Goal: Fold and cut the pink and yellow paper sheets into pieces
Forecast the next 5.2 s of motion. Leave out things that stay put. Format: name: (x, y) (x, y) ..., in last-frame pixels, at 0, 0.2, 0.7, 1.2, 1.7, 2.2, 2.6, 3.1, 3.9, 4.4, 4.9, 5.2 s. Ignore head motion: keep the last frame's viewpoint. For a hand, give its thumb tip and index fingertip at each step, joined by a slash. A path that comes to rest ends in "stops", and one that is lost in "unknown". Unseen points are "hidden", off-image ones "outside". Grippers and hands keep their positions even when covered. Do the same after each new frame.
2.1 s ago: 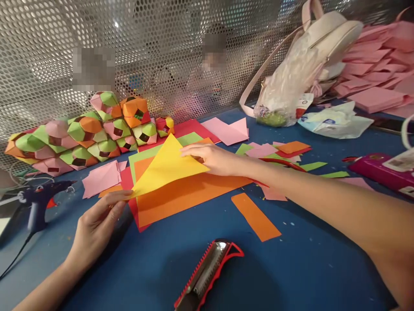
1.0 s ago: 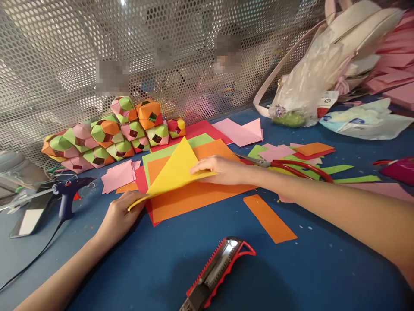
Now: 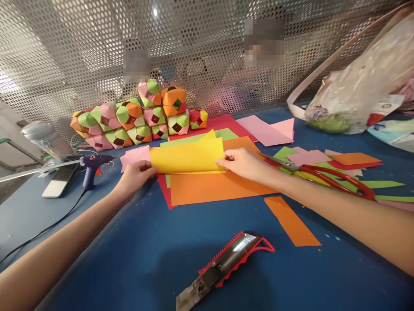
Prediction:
yellow folded paper sheet: (189, 156) (189, 156) (189, 160) (194, 159) (196, 160) (197, 161) (198, 159) (198, 160) (199, 161) stops
left hand: (160, 168)/(157, 171) (160, 164)/(157, 168) (162, 172)/(157, 178) (164, 173)/(158, 173) stops
right hand: (216, 161)/(231, 166) (216, 160)/(230, 166) (221, 161)/(231, 166) (227, 167)/(230, 168) (228, 169)/(228, 159) (230, 170)/(231, 161) (227, 161)/(231, 163) (229, 163)/(235, 170) (230, 167)/(233, 172) (230, 168)/(231, 173) stops

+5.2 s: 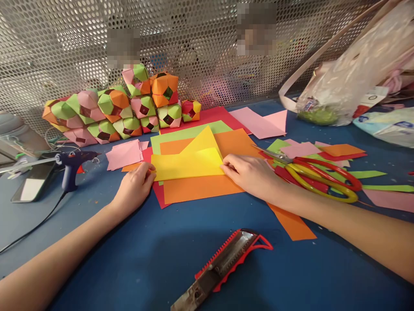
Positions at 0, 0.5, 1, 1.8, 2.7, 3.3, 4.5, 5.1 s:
yellow folded paper sheet: (191, 160) (191, 160) (192, 159) (194, 155) (196, 156) (196, 156) (187, 151) (190, 157)
left hand: (154, 174)/(155, 173) (153, 173)/(156, 174) (154, 173)/(156, 170) (156, 176)/(186, 176) (134, 188)/(156, 186) (186, 203)/(191, 182) (184, 200)/(186, 187) (185, 201)/(187, 187)
right hand: (225, 165)/(226, 170) (225, 166)/(226, 170) (225, 166)/(225, 165) (216, 174)/(187, 175) (257, 173)/(224, 172) (191, 207)/(179, 177) (187, 172)/(182, 159) (190, 128)/(193, 121)

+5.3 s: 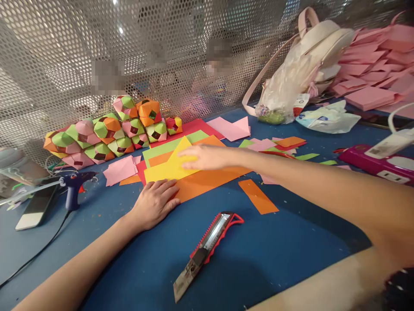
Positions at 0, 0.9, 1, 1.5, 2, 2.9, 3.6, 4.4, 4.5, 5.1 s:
yellow folded paper sheet: (175, 163) (181, 162) (183, 162) (183, 169) (190, 167) stops
red utility knife: (206, 247) (227, 157) (228, 157) (232, 159) (247, 173) (248, 174) stops
left hand: (178, 200)/(180, 189) (174, 175)/(168, 164) (174, 175)/(168, 162) (168, 169)/(168, 166) (178, 180)/(188, 173) (179, 187)/(191, 180) (180, 185)/(189, 182) (181, 188)/(192, 182) stops
right hand: (183, 166)/(176, 155) (236, 164)/(228, 159) (235, 161)/(228, 158) (239, 161)/(230, 158) (254, 174)/(243, 170) (255, 177)/(243, 175) (253, 175)/(241, 171) (254, 175)/(241, 172) stops

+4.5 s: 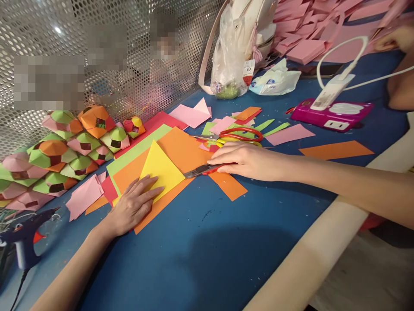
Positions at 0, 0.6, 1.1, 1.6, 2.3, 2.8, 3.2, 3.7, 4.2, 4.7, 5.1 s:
red utility knife: (209, 168) (209, 170) (208, 171) (210, 174) (208, 176) (207, 177) (203, 179) (202, 181) (199, 187) (195, 191) (191, 195)
right hand: (216, 168)/(206, 166) (216, 169)/(205, 169) (216, 171)/(206, 172) (215, 174)/(205, 176) (214, 176)/(204, 176) (214, 178)/(203, 177) (211, 180)/(201, 177) (209, 183)/(198, 181) (208, 189)/(197, 192) (205, 192)/(196, 195) (202, 196)/(191, 198)

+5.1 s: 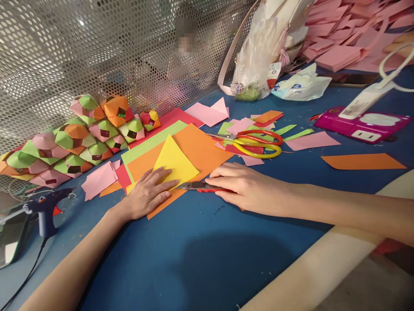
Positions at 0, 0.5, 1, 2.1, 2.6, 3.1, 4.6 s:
yellow folded paper sheet: (172, 165) (171, 165) (168, 171) stops
red utility knife: (204, 187) (199, 190) (198, 192) (192, 200) (185, 204) (179, 207) (148, 233)
left hand: (168, 193)/(178, 182) (168, 193)/(178, 182) (156, 185)/(166, 182) (156, 188)/(166, 178) (156, 188)/(167, 179) (157, 190)/(167, 178) (158, 192)/(168, 180)
right hand: (216, 189)/(205, 190) (209, 193)/(199, 193) (210, 195)/(200, 192) (205, 201)/(189, 199) (197, 207)/(185, 204) (190, 211)/(180, 209) (166, 232)/(156, 233)

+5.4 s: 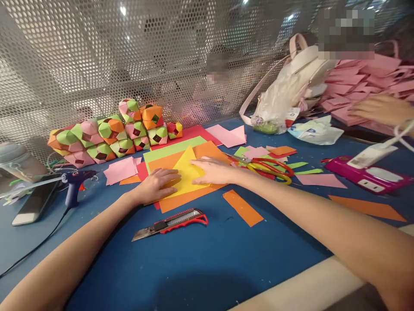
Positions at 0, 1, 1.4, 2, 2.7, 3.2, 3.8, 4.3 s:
yellow paper strip: hidden hidden hidden (198, 147) hidden hidden (230, 136) (230, 136)
left hand: (177, 189)/(182, 177) (170, 173)/(174, 168) (158, 161)/(165, 161) (155, 160)/(161, 159) (169, 172)/(171, 169) (173, 178)/(174, 170) (175, 183)/(174, 170) (166, 170)/(165, 161)
right hand: (194, 183)/(189, 163) (194, 171)/(189, 163) (200, 161)/(196, 158) (217, 143)/(218, 141) unknown

